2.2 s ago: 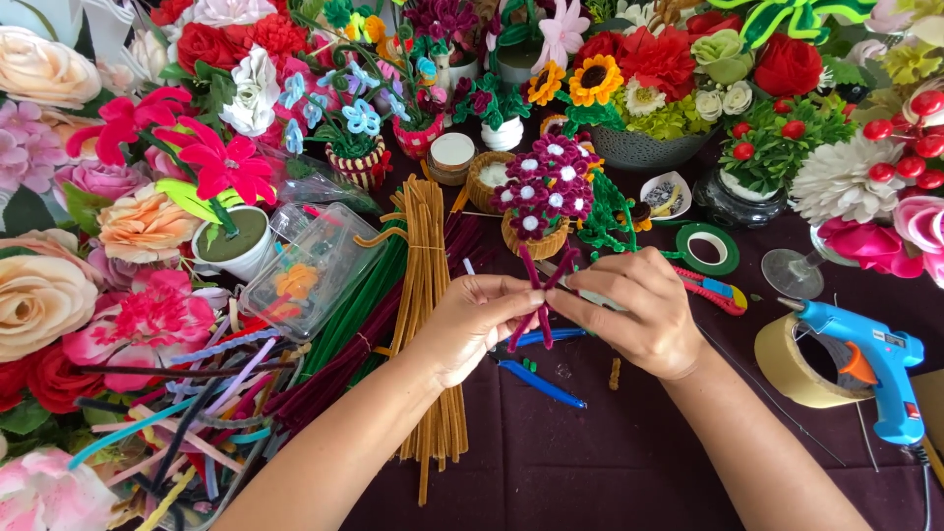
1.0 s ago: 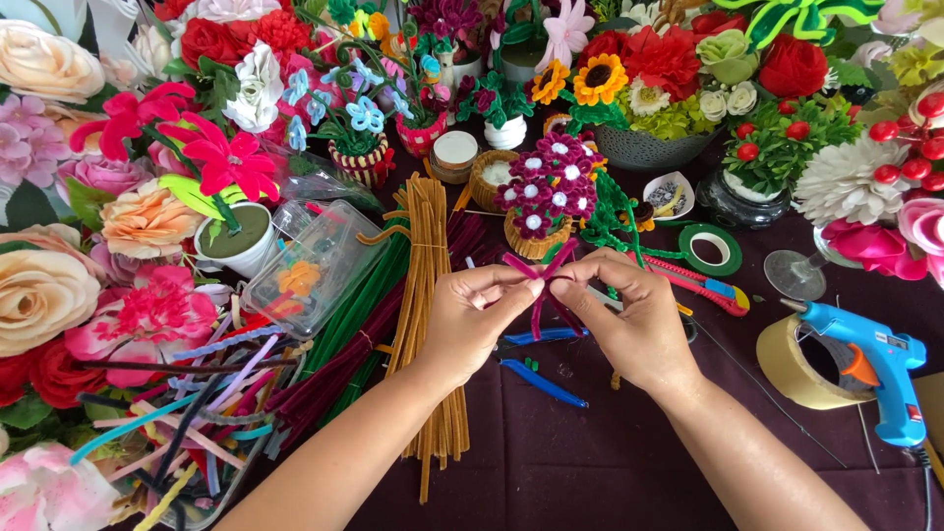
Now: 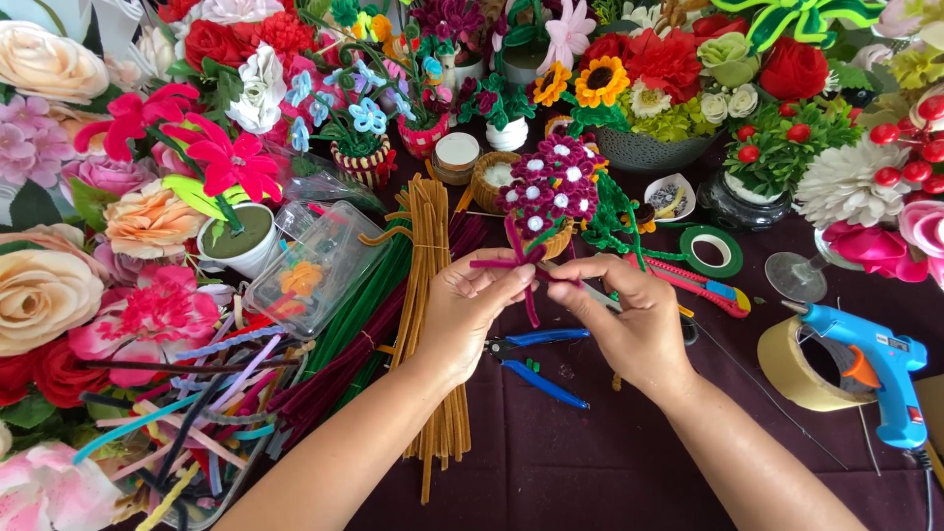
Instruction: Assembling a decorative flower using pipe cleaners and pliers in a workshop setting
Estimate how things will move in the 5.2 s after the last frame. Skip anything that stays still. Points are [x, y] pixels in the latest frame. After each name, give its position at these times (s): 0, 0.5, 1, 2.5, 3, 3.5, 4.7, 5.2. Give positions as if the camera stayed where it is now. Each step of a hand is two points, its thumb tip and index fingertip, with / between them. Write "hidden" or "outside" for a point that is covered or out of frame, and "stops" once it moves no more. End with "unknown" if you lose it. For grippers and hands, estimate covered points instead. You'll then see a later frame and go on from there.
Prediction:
magenta pipe cleaner flower with green stem: [524, 264] [536, 278] [539, 278] [543, 276] [549, 282] [540, 274] [549, 290] [551, 293]
left hand: [532, 274]/[526, 255] [541, 287]/[542, 275] [544, 283]/[547, 271] [548, 289]/[547, 270] [551, 295]/[552, 280] [540, 284]/[541, 273] [550, 299]/[549, 292] [550, 302]/[551, 300]
right hand: [545, 292]/[548, 272] [568, 285]/[551, 283] [558, 300]/[548, 299] [554, 287]/[556, 282] [554, 294]/[554, 287] [553, 280]/[551, 277] [573, 286]/[564, 305] [574, 295]/[575, 313]

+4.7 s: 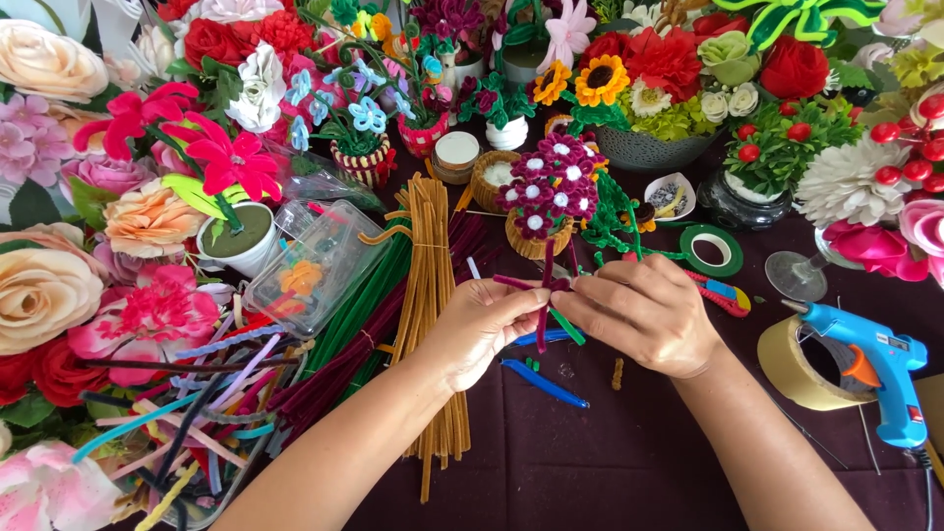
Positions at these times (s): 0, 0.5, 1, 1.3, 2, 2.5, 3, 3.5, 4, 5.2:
magenta pipe cleaner flower with green stem: [547, 289] [549, 292] [545, 283] [544, 277] [536, 268] [549, 283] [547, 282] [544, 276] [542, 279] [517, 263]
left hand: [548, 299]/[548, 292] [549, 301]/[549, 300] [545, 289]/[546, 278] [548, 288]/[547, 276] [534, 275]/[538, 259] [553, 290]/[555, 287] [538, 293]/[543, 282] [546, 286]/[545, 275] [548, 296]/[547, 284] [531, 268]/[525, 262]
right hand: [571, 285]/[562, 304] [572, 294]/[573, 313] [552, 295]/[558, 296] [553, 283]/[558, 289] [575, 270]/[563, 256] [571, 294]/[559, 297] [549, 293]/[546, 297] [560, 275]/[556, 290] [565, 274]/[556, 279] [556, 275]/[559, 278]

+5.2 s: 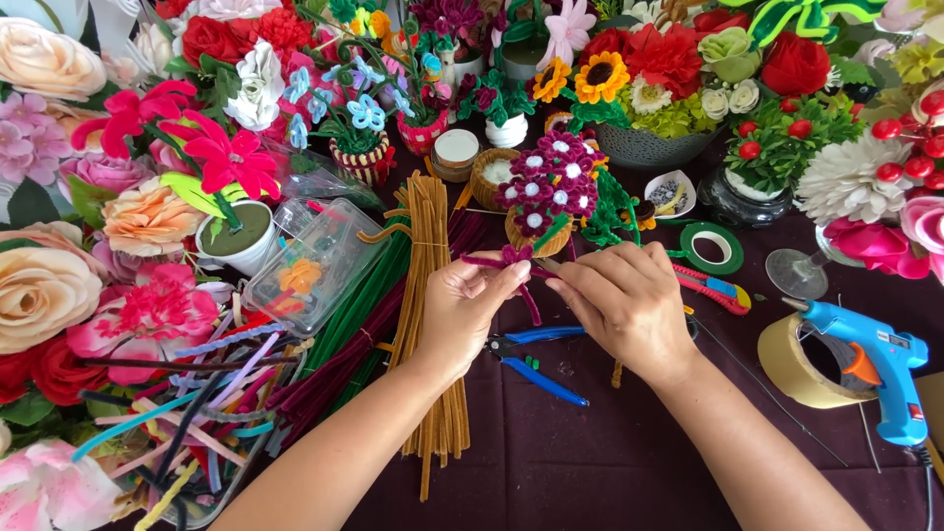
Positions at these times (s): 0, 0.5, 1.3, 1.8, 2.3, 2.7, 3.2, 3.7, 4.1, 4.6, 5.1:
magenta pipe cleaner flower with green stem: [518, 261] [510, 252] [532, 272] [540, 276] [544, 279] [538, 273] [538, 276] [541, 275] [544, 283] [544, 286] [534, 265]
left hand: [532, 266]/[525, 260] [513, 260]/[511, 252] [528, 271]/[533, 274] [548, 288]/[545, 278] [546, 290]/[547, 282] [548, 284]/[547, 277] [544, 287]/[543, 278] [548, 287]/[547, 279] [540, 287]/[544, 278] [549, 299]/[550, 281] [545, 283]/[542, 261]
right hand: [557, 273]/[560, 276] [580, 266]/[552, 255] [547, 306]/[548, 302] [549, 299]/[552, 295] [546, 289]/[551, 285] [551, 286]/[550, 284] [554, 286]/[547, 293] [567, 290]/[555, 289] [557, 290]/[554, 299] [560, 284]/[562, 291] [564, 276]/[563, 278]

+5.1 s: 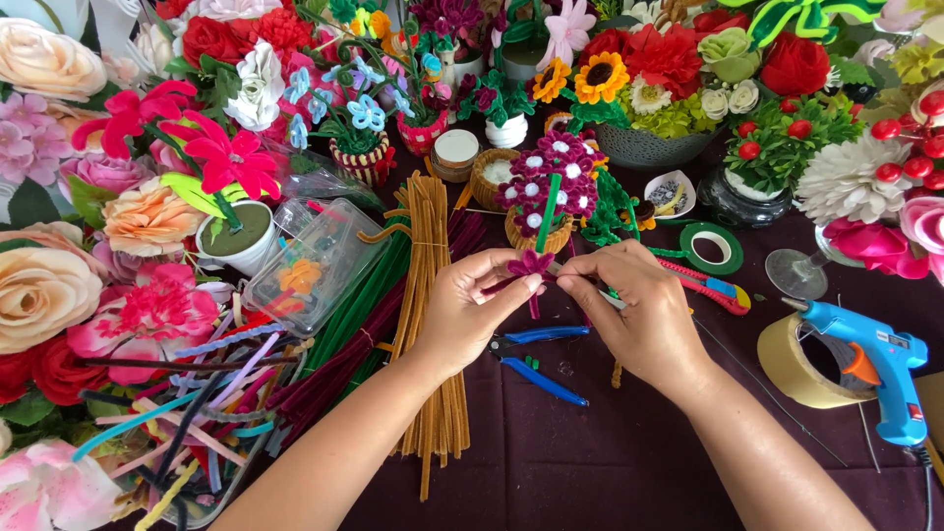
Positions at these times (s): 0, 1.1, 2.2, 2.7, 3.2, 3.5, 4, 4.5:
left hand: [546, 283]/[543, 261] [539, 277]/[538, 270] [538, 279]/[543, 281] [532, 264]/[547, 262] [549, 285]/[554, 263] [547, 280]/[550, 260] [540, 276]/[541, 261] [552, 288]/[551, 268]
right hand: [564, 277]/[563, 279] [559, 277]/[556, 281] [565, 306]/[541, 302] [545, 297]/[545, 294] [552, 293]/[558, 292] [562, 271]/[557, 264] [556, 282]/[557, 275] [552, 285]/[556, 278]

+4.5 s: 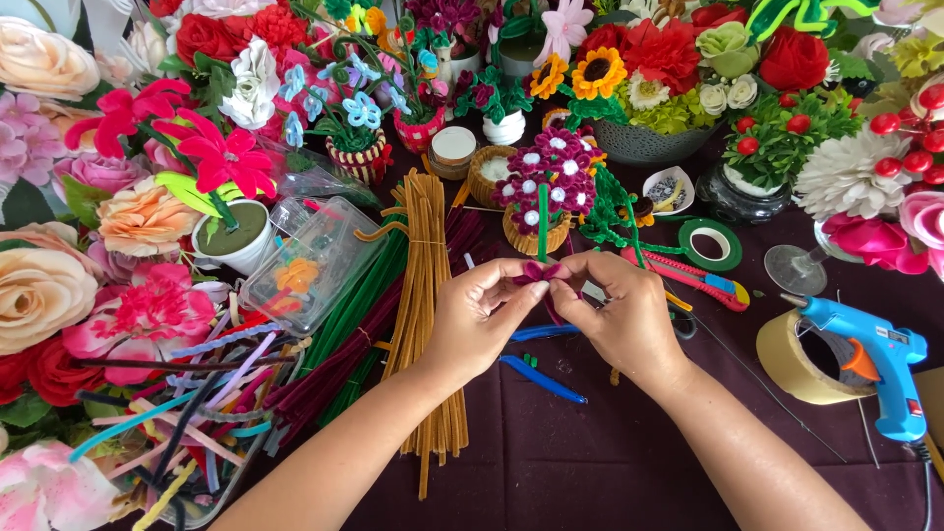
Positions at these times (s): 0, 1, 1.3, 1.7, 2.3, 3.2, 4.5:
magenta pipe cleaner flower with green stem: [540, 273] [537, 268] [536, 268] [547, 278] [533, 268] [559, 314] [531, 261]
left hand: [549, 286]/[548, 266] [542, 278]/[540, 264] [539, 278]/[539, 261] [547, 288]/[549, 275] [537, 277]/[534, 265] [564, 332]/[569, 308] [532, 269]/[539, 263]
right hand: [549, 283]/[553, 276] [559, 271]/[550, 280] [566, 275]/[552, 275] [569, 291]/[560, 290] [557, 271]/[558, 279] [549, 297]/[543, 288] [578, 261]/[554, 240]

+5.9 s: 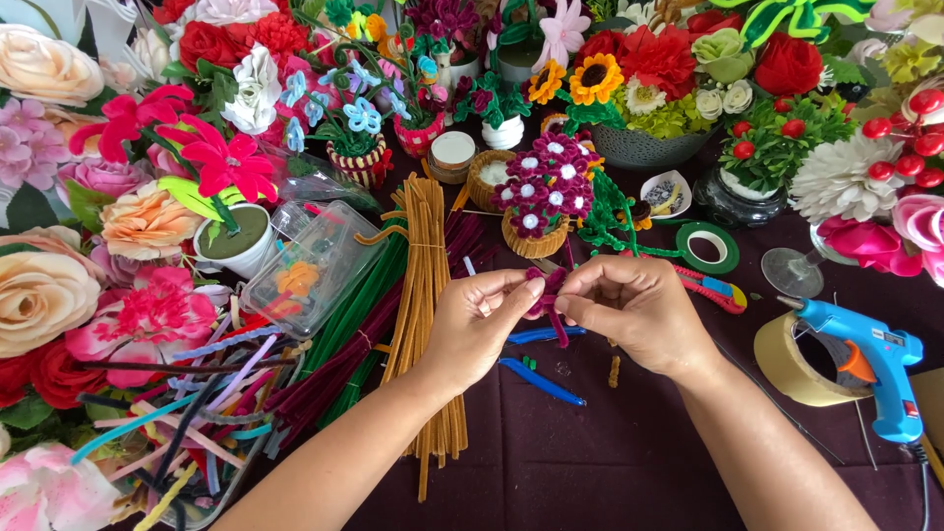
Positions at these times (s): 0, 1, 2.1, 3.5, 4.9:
magenta pipe cleaner flower with green stem: [544, 288] [539, 282] [546, 292] [523, 272] [506, 261]
left hand: [540, 288]/[553, 281] [547, 297]/[545, 280] [546, 301]/[548, 295] [537, 279]/[540, 266] [511, 260]/[515, 248]
right hand: [561, 310]/[560, 298] [553, 290]/[548, 283] [573, 296]/[561, 299] [561, 280]/[559, 278] [591, 257]/[563, 252]

